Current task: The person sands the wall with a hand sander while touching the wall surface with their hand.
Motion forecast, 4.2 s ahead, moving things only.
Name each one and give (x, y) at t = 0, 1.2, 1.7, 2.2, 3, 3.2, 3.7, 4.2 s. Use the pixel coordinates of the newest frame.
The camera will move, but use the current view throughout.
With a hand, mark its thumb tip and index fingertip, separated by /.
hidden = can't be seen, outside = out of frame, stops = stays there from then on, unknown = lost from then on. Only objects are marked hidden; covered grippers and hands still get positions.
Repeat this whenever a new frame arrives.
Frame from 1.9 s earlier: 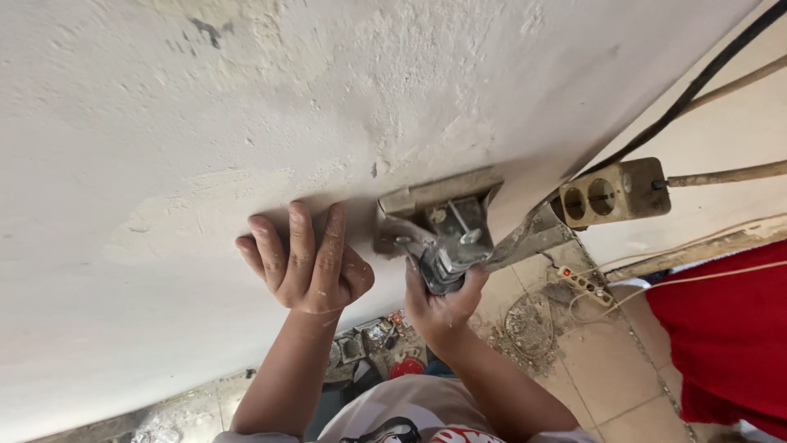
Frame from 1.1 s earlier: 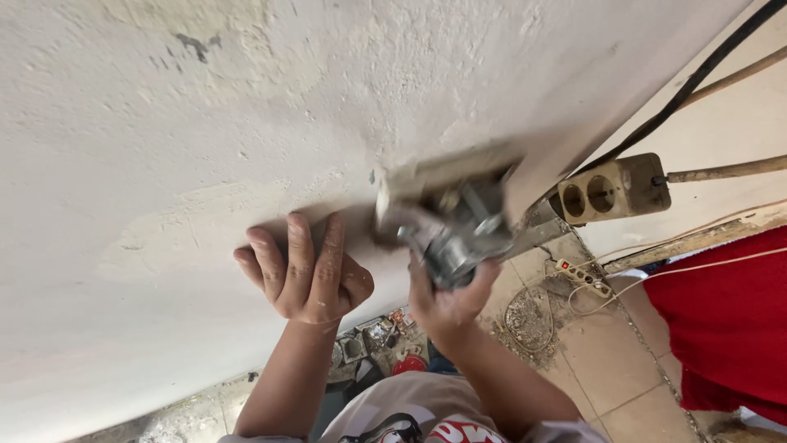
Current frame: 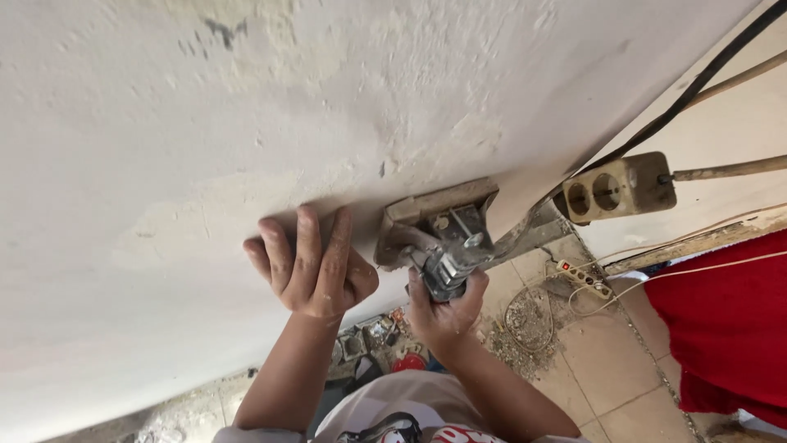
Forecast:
hand sander with metal clamps: (438, 234) (433, 279) (401, 305) (381, 318) (357, 339) (372, 342) (389, 319) (395, 306)
left hand: (333, 249)/(343, 209) (332, 330)/(334, 290) (306, 381)/(290, 354) (296, 408)/(276, 385) (262, 407)/(252, 377) (265, 410)/(257, 379) (294, 385)/(288, 354) (313, 388)/(301, 362)
right hand: (414, 275)/(452, 260) (416, 326)/(451, 290) (394, 350)/(429, 295) (381, 365)/(406, 304) (345, 378)/(379, 334) (351, 381)/(394, 339) (366, 357)/(412, 309) (374, 342)/(419, 296)

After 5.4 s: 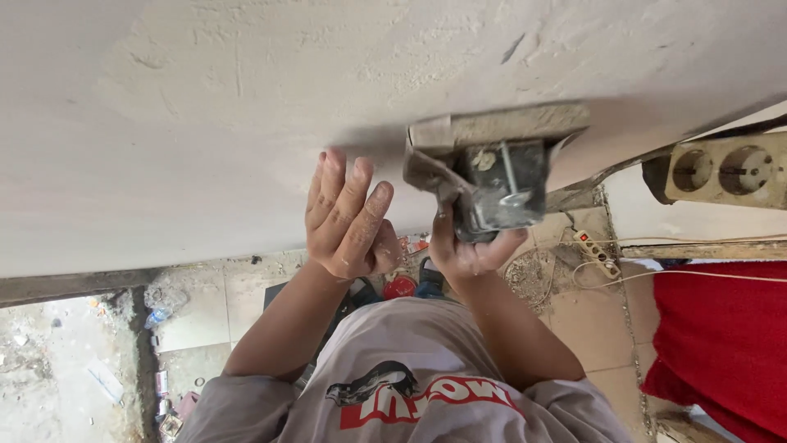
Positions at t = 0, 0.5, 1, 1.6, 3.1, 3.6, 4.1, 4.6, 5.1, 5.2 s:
hand sander with metal clamps: (494, 167) (468, 192) (465, 200) (503, 186) (498, 189) (524, 173) (501, 182) (469, 204) (483, 196) (505, 184)
left hand: (364, 216)/(385, 179) (371, 216)/(391, 182) (377, 215)/(402, 180) (376, 213)/(403, 177) (392, 212)/(420, 172) (389, 210)/(416, 170) (389, 217)/(411, 164) (379, 209)/(408, 168) (376, 218)/(390, 168) (374, 210)/(389, 168)
right hand: (451, 206)/(507, 203) (438, 209)/(503, 225) (432, 225)/(482, 221) (445, 219)/(520, 211) (451, 217)/(518, 207) (467, 212)/(554, 208) (447, 202)/(542, 200) (427, 220)/(495, 211) (433, 216)/(512, 205) (444, 211)/(535, 209)

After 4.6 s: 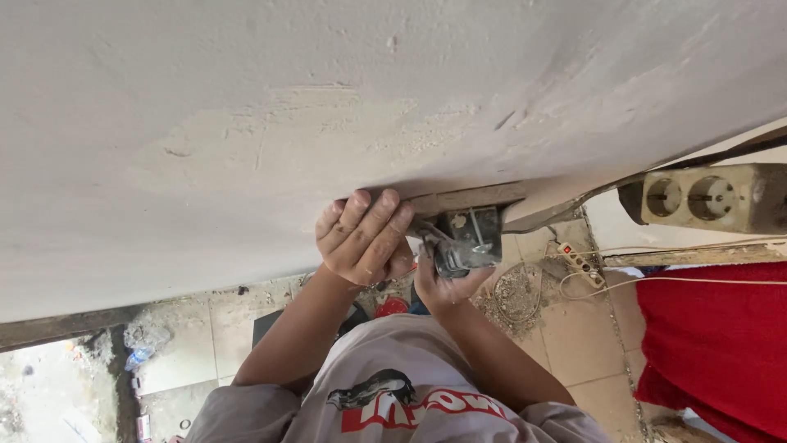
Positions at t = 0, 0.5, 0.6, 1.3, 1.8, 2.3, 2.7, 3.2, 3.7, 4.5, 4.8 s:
hand sander with metal clamps: (462, 226) (475, 220) (493, 208) (469, 221) (502, 197) (490, 198) (507, 196) (528, 186) (515, 197) (522, 197) (502, 208)
left hand: (385, 236)/(409, 200) (382, 243)/(393, 201) (380, 236)/(392, 200) (376, 244)/(391, 201) (367, 235)/(381, 195) (368, 231)/(381, 194) (367, 239)/(378, 200) (366, 235)/(375, 198) (373, 240)/(381, 201) (374, 240)/(391, 208) (377, 239)/(393, 206)
right hand: (426, 243)/(486, 232) (431, 239)/(500, 226) (440, 233)/(520, 229) (423, 236)/(491, 223) (439, 226)/(534, 234) (435, 225)/(523, 230) (447, 228)/(534, 235) (462, 223)/(540, 225) (452, 230)/(547, 224) (466, 232)/(557, 233) (449, 242)/(543, 247)

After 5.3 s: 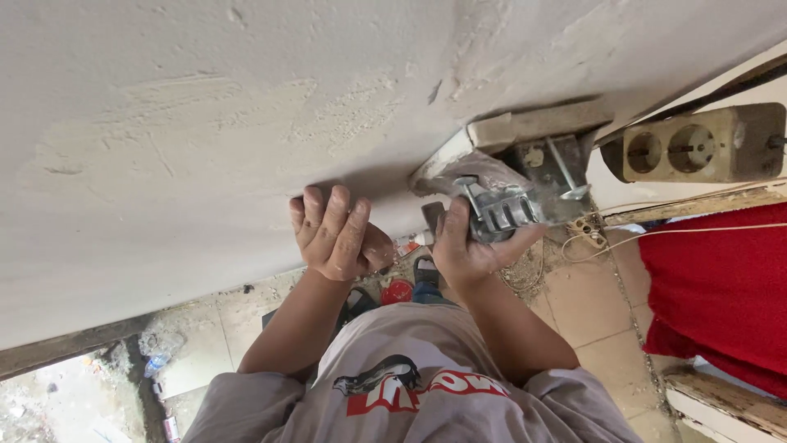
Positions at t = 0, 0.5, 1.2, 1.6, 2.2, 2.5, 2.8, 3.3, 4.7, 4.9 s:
hand sander with metal clamps: (516, 170) (495, 180) (510, 177) (500, 184) (503, 184) (492, 190) (478, 198) (517, 171) (484, 168) (474, 175)
right hand: (462, 206)/(543, 205) (450, 203)/(518, 198) (462, 207)/(534, 212) (455, 207)/(511, 206) (460, 207)/(503, 207) (451, 218)/(507, 212) (439, 215)/(488, 210) (466, 203)/(536, 199) (430, 206)/(525, 208) (428, 208)/(505, 204)

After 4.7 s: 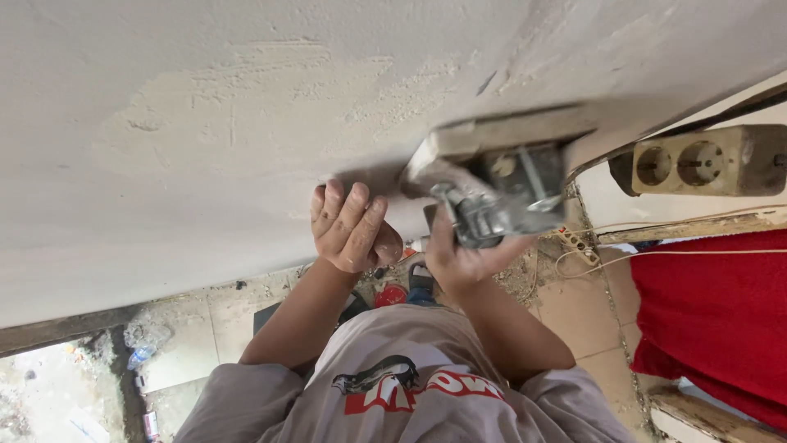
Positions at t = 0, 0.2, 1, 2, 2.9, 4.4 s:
hand sander with metal clamps: (498, 175) (488, 181) (523, 164) (529, 156) (594, 116) (552, 133)
right hand: (443, 210)/(537, 215) (440, 211)/(517, 210) (465, 205)/(553, 210) (466, 197)/(536, 192) (504, 182)/(603, 175) (479, 190)/(579, 195)

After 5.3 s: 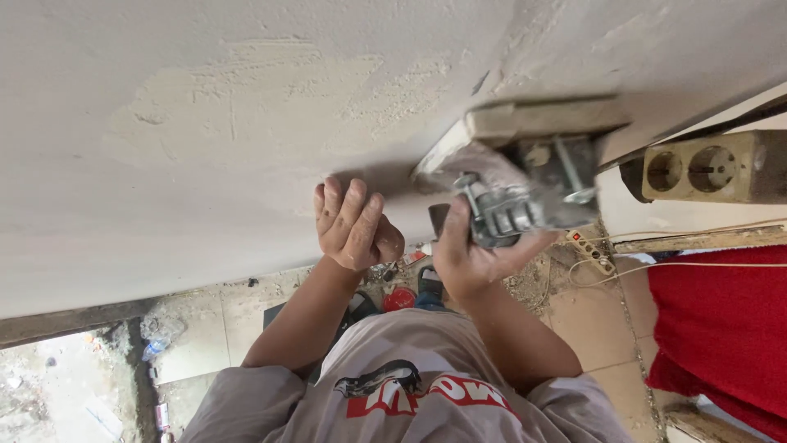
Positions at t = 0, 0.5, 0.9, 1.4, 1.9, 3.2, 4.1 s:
hand sander with metal clamps: (521, 169) (546, 163) (490, 189) (494, 191) (467, 209) (463, 206) (467, 200)
left hand: (366, 221)/(374, 188) (367, 221)/(375, 191) (368, 223)/(378, 193) (368, 223)/(379, 193) (367, 220)/(379, 192) (351, 253)/(347, 223) (291, 304)/(260, 276)
right hand: (466, 205)/(545, 203) (472, 204)/(543, 198) (450, 209)/(526, 210) (447, 210)/(522, 207) (432, 233)/(471, 229) (419, 237)/(488, 194) (451, 202)/(419, 208)

